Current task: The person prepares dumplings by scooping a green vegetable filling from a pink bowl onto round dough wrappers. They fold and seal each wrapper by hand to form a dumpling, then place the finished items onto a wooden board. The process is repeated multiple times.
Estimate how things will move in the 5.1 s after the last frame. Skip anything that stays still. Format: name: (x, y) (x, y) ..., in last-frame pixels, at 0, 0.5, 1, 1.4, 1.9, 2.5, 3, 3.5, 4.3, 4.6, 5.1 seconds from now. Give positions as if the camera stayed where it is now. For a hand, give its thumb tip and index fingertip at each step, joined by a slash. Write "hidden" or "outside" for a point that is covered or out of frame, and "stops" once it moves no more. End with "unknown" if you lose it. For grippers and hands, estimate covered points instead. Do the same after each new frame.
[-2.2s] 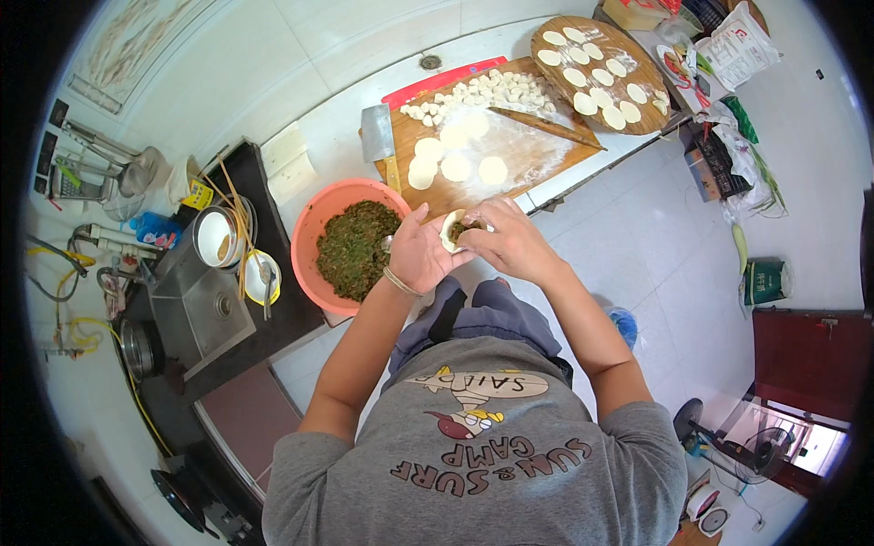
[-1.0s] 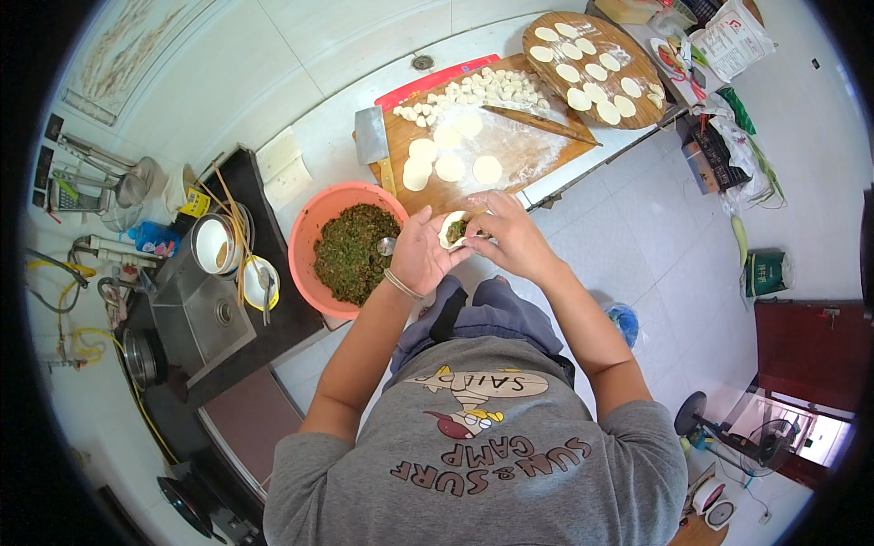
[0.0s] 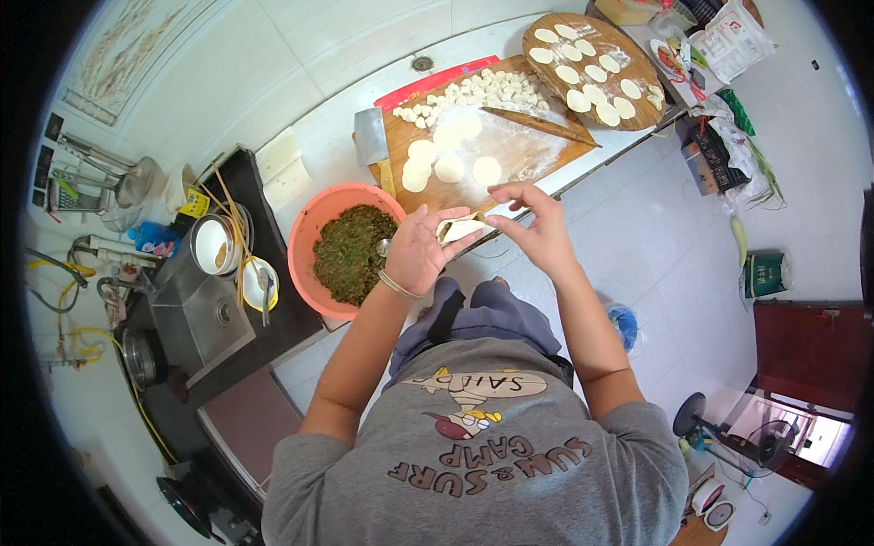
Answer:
dumpling wrapper with green filling: (460, 228) (466, 234) (463, 238) (468, 238) (474, 227) (476, 231) (486, 237) (488, 239) (495, 247) (496, 244) (478, 215)
left hand: (424, 205)/(468, 213) (436, 207)/(475, 217) (439, 209)/(475, 219) (445, 208)/(476, 219) (439, 200)/(479, 205) (454, 203)/(495, 212) (459, 207)/(499, 215) (460, 205)/(501, 218) (460, 200)/(509, 228) (457, 193)/(510, 213) (433, 187)/(489, 190)
right hand: (491, 220)/(497, 204) (491, 235)/(504, 226) (487, 238)/(492, 231) (492, 238)/(493, 228) (492, 229)/(490, 216) (485, 235)/(485, 219) (490, 226)/(489, 215) (487, 227)/(485, 217) (488, 230)/(489, 221) (488, 222)/(485, 213) (497, 213)/(508, 217)

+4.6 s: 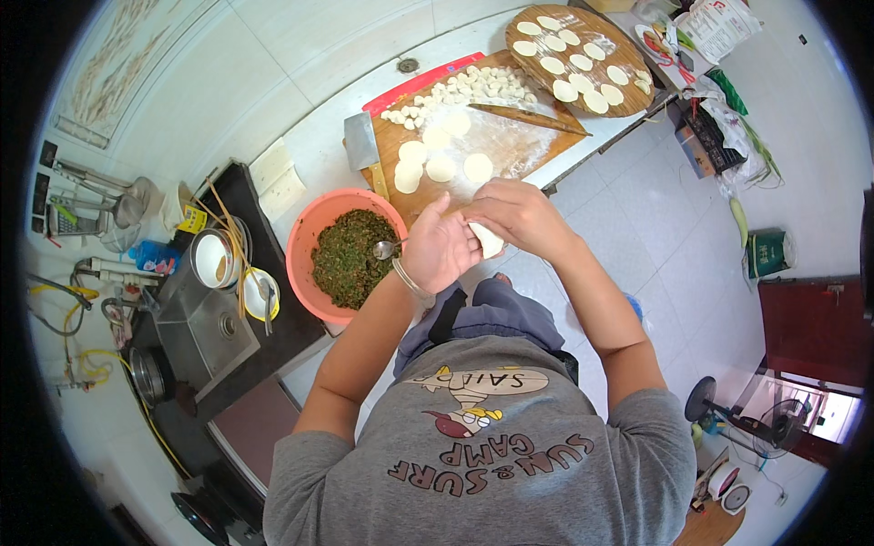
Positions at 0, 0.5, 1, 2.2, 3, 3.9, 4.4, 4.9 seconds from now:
dumpling wrapper with green filling: (486, 239) (465, 211) (459, 203) (465, 215) (468, 217) (476, 223) stops
left hand: (443, 191)/(498, 207) (419, 187)/(475, 186) (411, 184)/(469, 178) (423, 195)/(476, 193) (433, 193)/(482, 194) (450, 193)/(494, 198) (459, 195)/(499, 205) (455, 190)/(497, 209)
right hand: (476, 218)/(472, 208) (484, 207)/(496, 211) (494, 223)/(488, 213) (488, 216)/(490, 210) (491, 219)/(494, 213) (498, 224)/(503, 214) (500, 220)/(497, 211) (501, 214)/(493, 209)

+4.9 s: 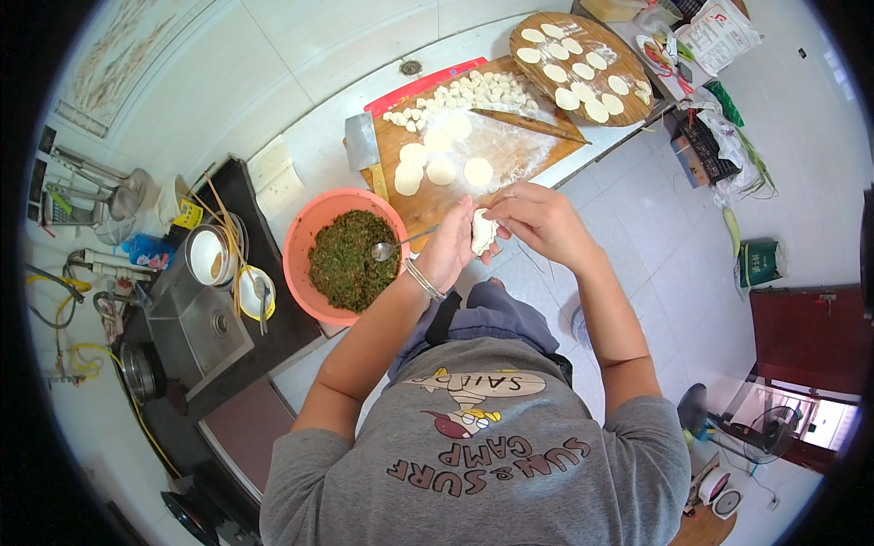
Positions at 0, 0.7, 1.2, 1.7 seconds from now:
dumpling wrapper with green filling: (482, 232) (483, 236) (479, 242) (518, 215)
left hand: (462, 193)/(502, 213) (460, 191)/(507, 220) (459, 197)/(504, 231) (489, 179)/(535, 196)
right hand: (507, 219)/(499, 214) (507, 220)/(500, 214) (496, 228)/(495, 219) (532, 209)/(539, 205)

